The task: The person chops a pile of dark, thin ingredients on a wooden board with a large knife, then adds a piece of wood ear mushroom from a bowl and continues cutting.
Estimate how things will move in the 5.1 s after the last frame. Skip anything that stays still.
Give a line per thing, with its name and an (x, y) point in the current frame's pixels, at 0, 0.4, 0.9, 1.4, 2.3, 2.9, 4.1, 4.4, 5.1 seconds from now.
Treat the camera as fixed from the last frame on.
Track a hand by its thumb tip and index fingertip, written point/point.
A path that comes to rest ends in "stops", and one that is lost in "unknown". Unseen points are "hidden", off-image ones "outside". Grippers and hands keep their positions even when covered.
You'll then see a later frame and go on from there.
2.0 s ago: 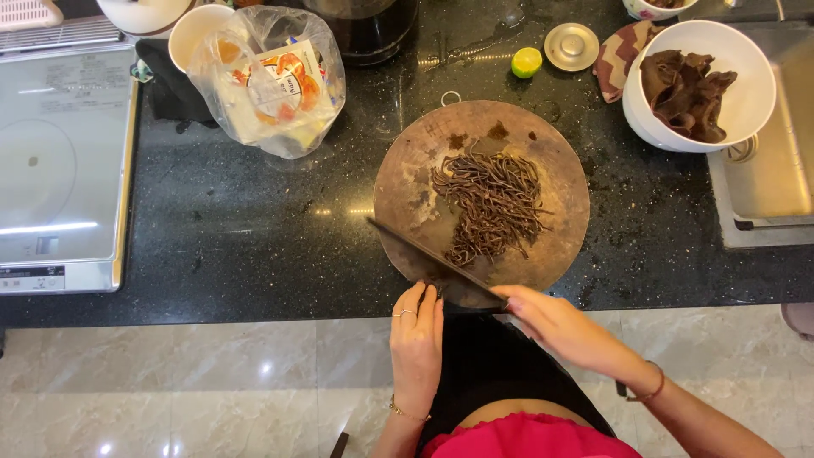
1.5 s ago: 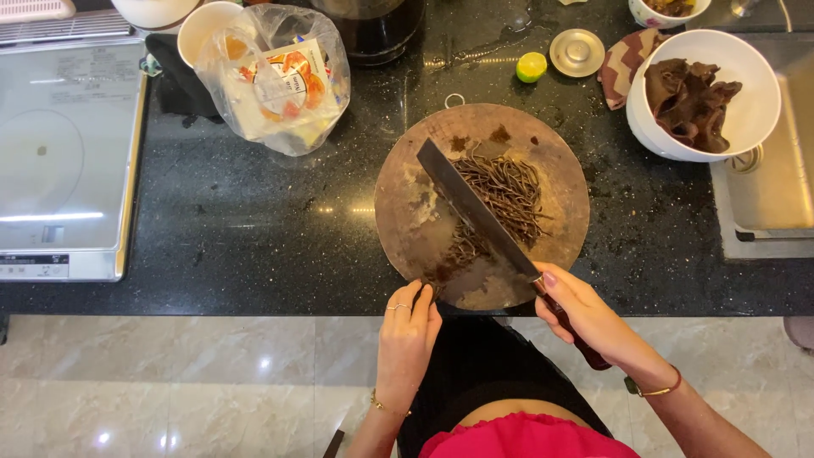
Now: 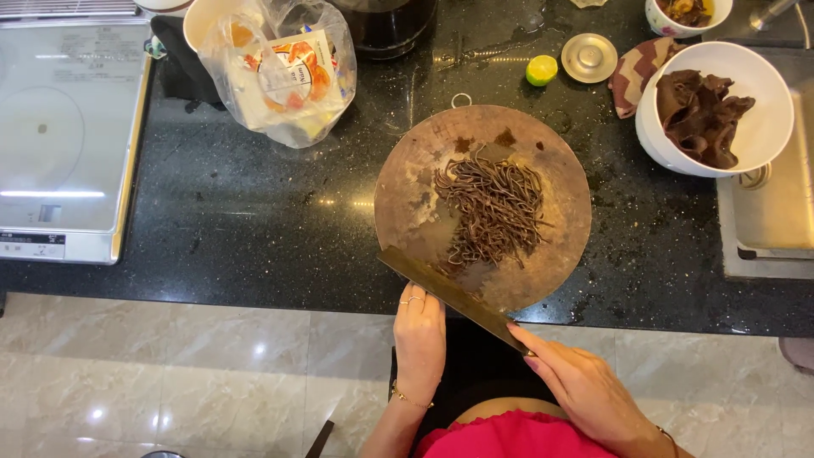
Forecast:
large kitchen knife: (471, 308) (447, 288) (466, 253) (464, 306) (459, 279) (457, 302) (465, 310) (460, 305) (463, 297)
right hand: (530, 364)/(515, 323) (497, 331)/(482, 304) (512, 298)/(497, 283) (526, 358)/(507, 321) (518, 326)/(502, 302) (516, 350)/(499, 314) (531, 360)/(514, 328) (518, 354)/(501, 318) (520, 331)/(499, 309)

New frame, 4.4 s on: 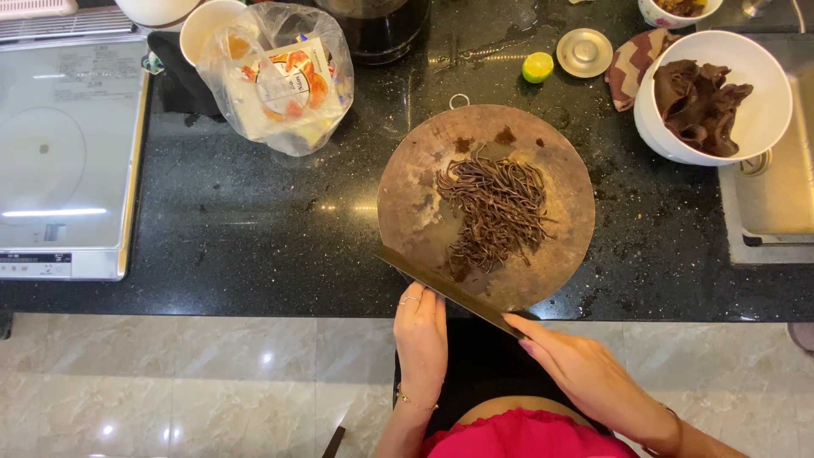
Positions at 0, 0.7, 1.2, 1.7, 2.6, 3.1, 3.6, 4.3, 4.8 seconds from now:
large kitchen knife: (467, 300) (469, 292) (479, 310) (434, 283) (480, 311) (483, 313) (434, 283) (476, 308) (433, 283)
right hand: (527, 346)/(508, 311) (528, 323)/(505, 302) (548, 360)/(528, 325) (489, 318)/(475, 294) (549, 361)/(530, 326) (550, 365)/(534, 327) (490, 320)/(475, 295) (544, 353)/(521, 320) (487, 322)/(471, 294)

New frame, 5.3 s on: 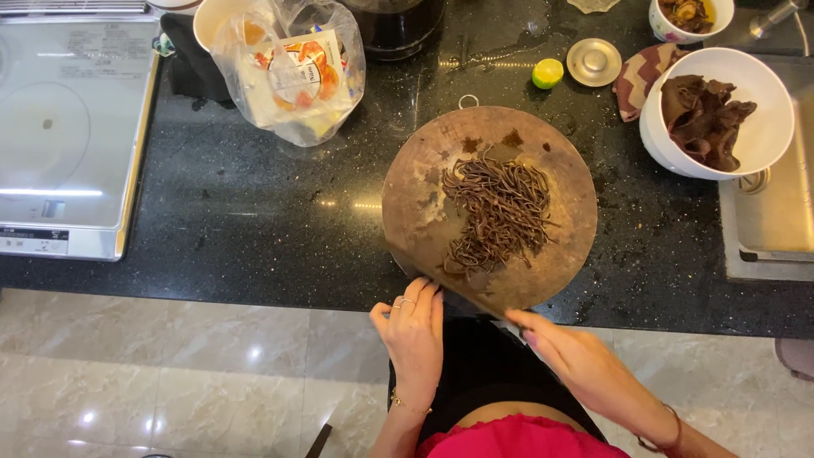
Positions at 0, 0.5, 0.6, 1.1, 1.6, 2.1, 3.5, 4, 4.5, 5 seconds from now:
large kitchen knife: (469, 295) (452, 296) (438, 288) (459, 291) (454, 302) (451, 288) (475, 261) (483, 298) (486, 303) (486, 306)
left hand: (439, 295)/(432, 287) (436, 299)/(432, 290) (436, 299)/(432, 290) (439, 294)/(432, 289) (435, 300)/(430, 295) (433, 297)/(428, 290) (446, 281)/(443, 271) (443, 294)/(443, 284) (443, 292)/(441, 285) (443, 292)/(441, 291)
right hand: (529, 337)/(513, 313) (507, 339)/(490, 308) (492, 329)/(478, 302) (519, 333)/(499, 307) (512, 347)/(496, 315) (507, 326)/(488, 305) (534, 305)/(513, 290) (545, 338)/(526, 310) (543, 346)/(527, 313) (548, 355)/(532, 317)

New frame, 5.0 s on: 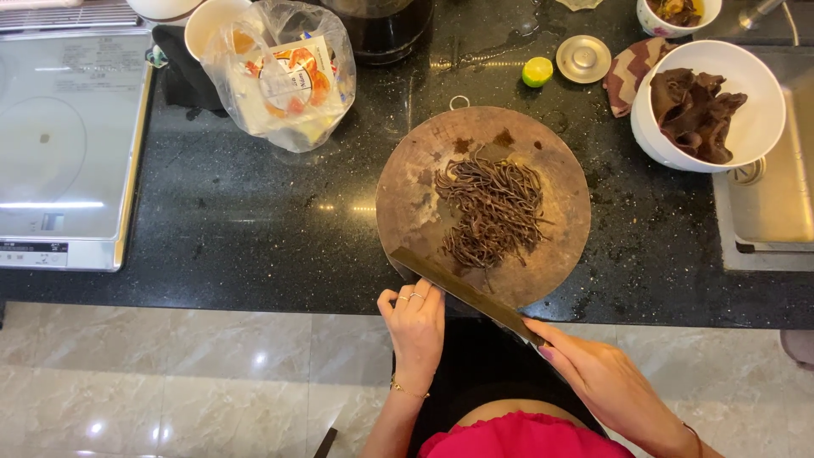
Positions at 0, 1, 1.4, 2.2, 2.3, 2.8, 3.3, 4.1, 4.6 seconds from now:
large kitchen knife: (483, 305) (471, 299) (474, 298) (469, 299) (473, 302) (476, 302) (439, 279) (443, 286) (464, 299)
right hand: (547, 352)/(529, 315) (534, 344)/(514, 311) (533, 344)/(514, 309) (530, 346)/(513, 311) (535, 348)/(515, 312) (539, 347)/(521, 314) (494, 313)/(480, 291) (499, 323)/(482, 296) (525, 341)/(506, 310)

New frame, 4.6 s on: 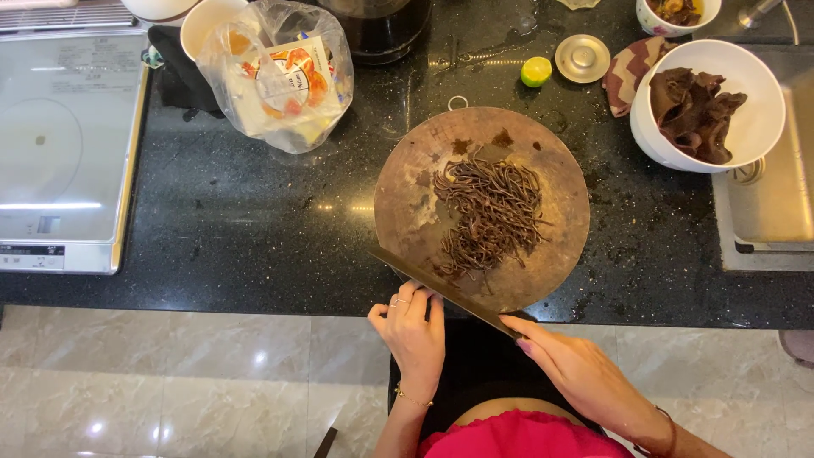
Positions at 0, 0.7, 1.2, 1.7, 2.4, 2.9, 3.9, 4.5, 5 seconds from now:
large kitchen knife: (463, 302) (452, 294) (484, 238) (472, 307) (473, 306) (474, 307) (454, 283) (462, 304) (445, 292)
right hand: (525, 344)/(505, 312) (509, 334)/(491, 305) (535, 274)/(508, 268) (524, 333)/(500, 319) (540, 345)/(518, 313) (538, 347)/(518, 317) (504, 313)/(488, 296) (526, 345)/(507, 313) (504, 324)/(486, 300)

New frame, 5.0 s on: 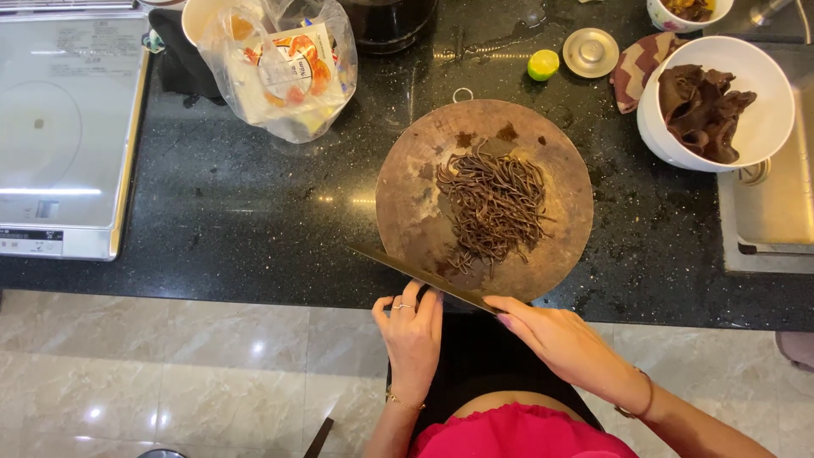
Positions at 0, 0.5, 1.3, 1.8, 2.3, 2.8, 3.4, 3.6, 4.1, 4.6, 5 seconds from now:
large kitchen knife: (446, 288) (455, 296) (440, 285) (463, 276) (483, 233) (493, 220) (458, 304) (433, 331) (430, 350) (425, 353) (474, 326)
pile of dark mushroom strips: (493, 204) (493, 204) (493, 204) (493, 204) (488, 208) (312, 344) stops
large piece of wood ear mushroom: hidden hidden hidden hidden hidden hidden hidden (484, 152) (467, 170) (460, 159) (388, 252)
left hand: (438, 300)/(433, 289) (437, 298)/(432, 287) (437, 299)/(431, 290) (430, 286)/(421, 269) (409, 314)/(401, 301) (466, 366)/(464, 354) (463, 224)/(458, 202) (457, 171)/(471, 148) (447, 155)/(452, 154) (425, 158)/(423, 147) (369, 265)/(357, 247)
right hand: (505, 321)/(488, 297) (517, 334)/(498, 306) (498, 315)/(483, 297) (526, 308)/(502, 299) (536, 264)/(517, 262) (546, 258)/(514, 254) (492, 332)/(484, 301) (477, 359)/(468, 327) (479, 381)/(466, 348) (484, 392)/(462, 357) (534, 362)/(515, 344)

